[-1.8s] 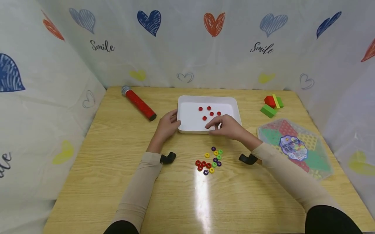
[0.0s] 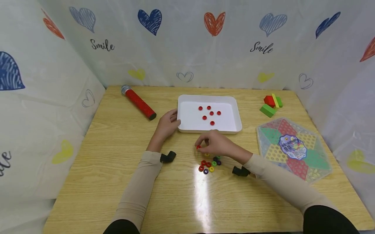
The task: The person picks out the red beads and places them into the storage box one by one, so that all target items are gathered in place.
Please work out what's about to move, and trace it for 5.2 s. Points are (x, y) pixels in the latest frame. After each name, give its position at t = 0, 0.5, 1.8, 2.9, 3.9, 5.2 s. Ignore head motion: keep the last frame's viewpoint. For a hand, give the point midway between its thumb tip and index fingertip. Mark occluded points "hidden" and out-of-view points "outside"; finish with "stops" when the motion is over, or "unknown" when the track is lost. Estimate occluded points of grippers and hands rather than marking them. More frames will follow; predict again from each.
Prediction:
red bead: (199, 148) (194, 126) (190, 118) stops
red bead: (203, 162) (203, 162) (203, 162) (203, 162) (204, 163) (222, 119)
right hand: (195, 150) (190, 128) (187, 117) (203, 145) (202, 166) (220, 121)

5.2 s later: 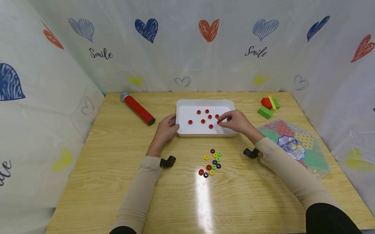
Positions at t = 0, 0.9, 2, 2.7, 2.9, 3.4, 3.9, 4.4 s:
red bead: (209, 167) (209, 167) (209, 167) (209, 166) (208, 166) (208, 166) (207, 160) (201, 143)
right hand: (218, 124) (216, 128) (207, 156) (206, 168) (206, 168) (206, 169) (205, 163) (199, 146)

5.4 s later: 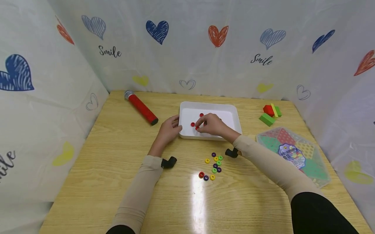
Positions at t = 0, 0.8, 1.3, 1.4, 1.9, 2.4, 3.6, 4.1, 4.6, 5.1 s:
red bead: (202, 175) (202, 175) (202, 175) (202, 175) (202, 175) (202, 173) (201, 152) (195, 122) (191, 114) hidden
right hand: (195, 130) (196, 132) (200, 133) (201, 137) (204, 162) (199, 176) (198, 155) (192, 124) (188, 114) unknown

